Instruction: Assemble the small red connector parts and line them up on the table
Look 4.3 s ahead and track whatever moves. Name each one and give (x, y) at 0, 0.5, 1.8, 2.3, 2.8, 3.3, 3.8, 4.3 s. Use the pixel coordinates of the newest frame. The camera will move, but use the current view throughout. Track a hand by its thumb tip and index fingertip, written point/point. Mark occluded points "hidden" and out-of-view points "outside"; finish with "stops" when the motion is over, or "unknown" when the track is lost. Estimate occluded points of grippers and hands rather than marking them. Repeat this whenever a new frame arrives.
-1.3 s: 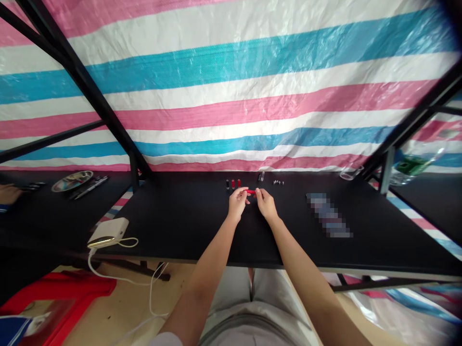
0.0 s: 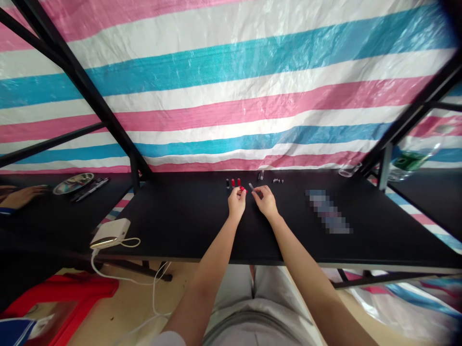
red connector sleeve: (241, 189) (250, 192) (258, 178) stops
red connector sleeve: (239, 182) (239, 182) (239, 182) (239, 182) (239, 182) (243, 185) (247, 189) (250, 191)
gray connector insert: (252, 188) hidden hidden (263, 178) stops
gray connector insert: (239, 185) (239, 185) (239, 185) (239, 185) (239, 185) (246, 187) (253, 188) (256, 191)
left hand: (245, 191)/(245, 189) (247, 198)/(251, 187) (245, 196)/(251, 193) (245, 196)/(251, 194) (245, 196)/(250, 192) (243, 189)/(239, 174) (245, 188)/(245, 185) (248, 190)/(249, 187)
right hand: (255, 193)/(254, 191) (253, 196)/(250, 193) (257, 180)/(258, 181) (262, 183)/(262, 180) (260, 185)/(263, 183) (262, 189)/(260, 185) (261, 188)/(258, 187) (259, 189)/(256, 193)

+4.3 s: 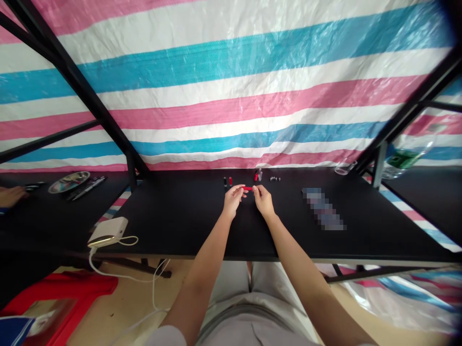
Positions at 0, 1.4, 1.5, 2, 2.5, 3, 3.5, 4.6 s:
red connector sleeve: (247, 189) (239, 190) (240, 190) (244, 190) (254, 180) stops
red connector sleeve: (230, 181) (230, 181) (230, 181) (230, 181) (230, 181) (230, 181) (230, 181) (249, 186)
gray connector insert: (253, 189) (257, 185) (259, 185) (262, 184) (263, 178) stops
gray connector insert: (230, 185) (230, 185) (230, 185) (230, 185) (230, 185) (230, 185) (230, 185) (254, 187)
left hand: (244, 189)/(245, 186) (243, 191)/(241, 190) (244, 192)/(243, 191) (247, 192)/(246, 191) (257, 182)/(257, 181) (257, 180)/(254, 180) (244, 191)/(239, 178) (246, 185)/(247, 183)
right hand: (255, 188)/(252, 192) (258, 190)/(259, 190) (258, 190)/(260, 190) (260, 188)/(261, 188) (262, 183)/(263, 183) (261, 181)/(263, 182) (261, 186)/(265, 186) (257, 180)/(254, 194)

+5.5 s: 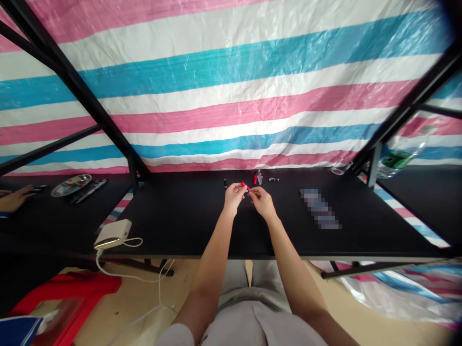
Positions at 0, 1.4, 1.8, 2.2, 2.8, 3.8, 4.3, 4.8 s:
red connector sleeve: (244, 185) (254, 184) stops
black connector sleeve: (225, 183) (225, 183) (225, 183) (225, 183) (233, 186) (243, 193) stops
gray connector insert: (249, 189) (261, 182) stops
gray connector insert: (225, 186) (225, 186) (225, 186) (225, 186) (236, 186) (247, 195) stops
left hand: (248, 186)/(245, 187) (256, 185)/(253, 185) (256, 188)/(253, 187) (233, 187)/(221, 180) (236, 187)/(236, 186) (247, 196)/(246, 196) (242, 192)/(240, 193) (243, 193)/(241, 194)
right hand: (250, 193)/(249, 192) (261, 186)/(262, 186) (261, 188)/(263, 187) (258, 190)/(256, 191) (254, 193)/(252, 193) (251, 195)/(248, 196) (247, 197)/(247, 197) (247, 199)/(245, 197)

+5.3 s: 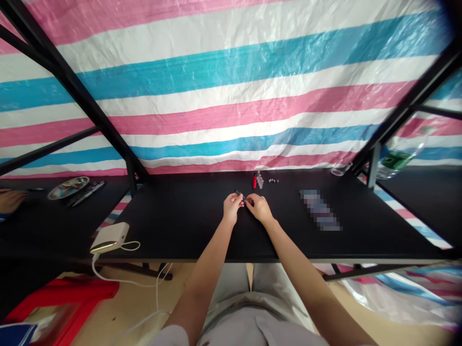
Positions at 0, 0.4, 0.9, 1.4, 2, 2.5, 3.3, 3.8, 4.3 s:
black connector sleeve: (239, 193) (247, 196) (254, 189) (251, 190) (246, 192) (243, 192) (244, 191) (249, 190) (251, 190)
gray connector insert: (245, 199) (260, 190) (263, 189) (263, 188) (261, 189) (252, 191) stops
left hand: (244, 195)/(241, 196) (253, 198)/(250, 199) (259, 191)/(257, 192) (259, 193)/(260, 185) (245, 194)/(244, 193) (245, 194)/(244, 192) (243, 193)/(242, 191) (246, 196)/(248, 187) (245, 198)/(249, 184)
right hand: (247, 202)/(247, 201) (260, 195)/(260, 195) (264, 191)/(264, 191) (263, 192)/(265, 191) (263, 192)/(264, 192) (258, 194)/(255, 192) (258, 194)/(256, 193) (257, 194)/(255, 192) (255, 194)/(254, 189)

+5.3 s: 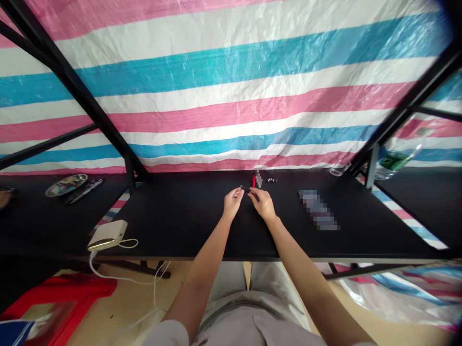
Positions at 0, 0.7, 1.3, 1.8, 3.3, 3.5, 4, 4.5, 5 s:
red connector sleeve: (253, 185) (253, 185) (253, 185) (253, 185) (239, 188) (240, 187) (239, 186) (239, 184) (247, 188)
black connector sleeve: (245, 189) (225, 180) stops
gray connector insert: (260, 184) (260, 184) (260, 184) (260, 184) (259, 183) (259, 183) (248, 188) (248, 188) (251, 191)
gray connector insert: (248, 191) (229, 183) (226, 185) stops
left hand: (243, 191)/(242, 188) (228, 182)/(227, 182) (225, 187)/(223, 188) (226, 189)/(222, 190) (237, 190)/(235, 189) (237, 190)/(236, 189) (236, 189)/(235, 189) (237, 191)/(235, 183) (243, 196)/(244, 182)
right hand: (250, 195)/(249, 189) (252, 194)/(250, 187) (253, 194)/(250, 188) (261, 192)/(259, 188) (253, 193)/(255, 186) (252, 192)/(253, 186) stops

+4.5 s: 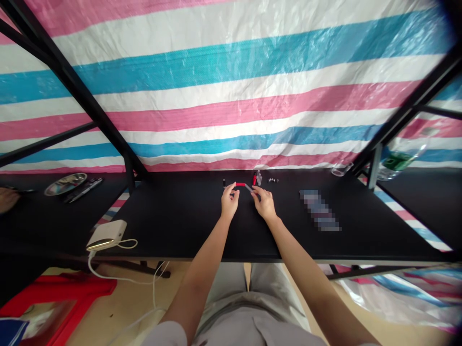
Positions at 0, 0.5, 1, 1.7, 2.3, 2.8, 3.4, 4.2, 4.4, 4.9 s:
red connector sleeve: (254, 181) (254, 181) (254, 181) (254, 181) (254, 181) (254, 181) (243, 194) (237, 187) stops
red connector sleeve: (240, 185) (248, 189) (241, 185) (227, 182) stops
gray connector insert: (259, 181) (259, 181) (259, 181) (259, 181) (259, 181) (259, 181) (259, 182) (247, 186) stops
gray connector insert: (249, 188) (252, 192) (244, 189) (235, 187) (228, 186) stops
left hand: (238, 191)/(236, 183) (244, 197)/(245, 183) (231, 191)/(231, 183) (219, 192)/(218, 187) (240, 193)/(243, 187) (253, 186)/(257, 180) (241, 193)/(240, 192) (234, 190)/(232, 188) stops
right hand: (254, 194)/(252, 187) (253, 194)/(252, 187) (243, 191)/(243, 189) (227, 187)/(229, 186) (260, 187)/(258, 183) (263, 188)/(260, 184) (254, 191)/(256, 185) (252, 191)/(251, 189) stops

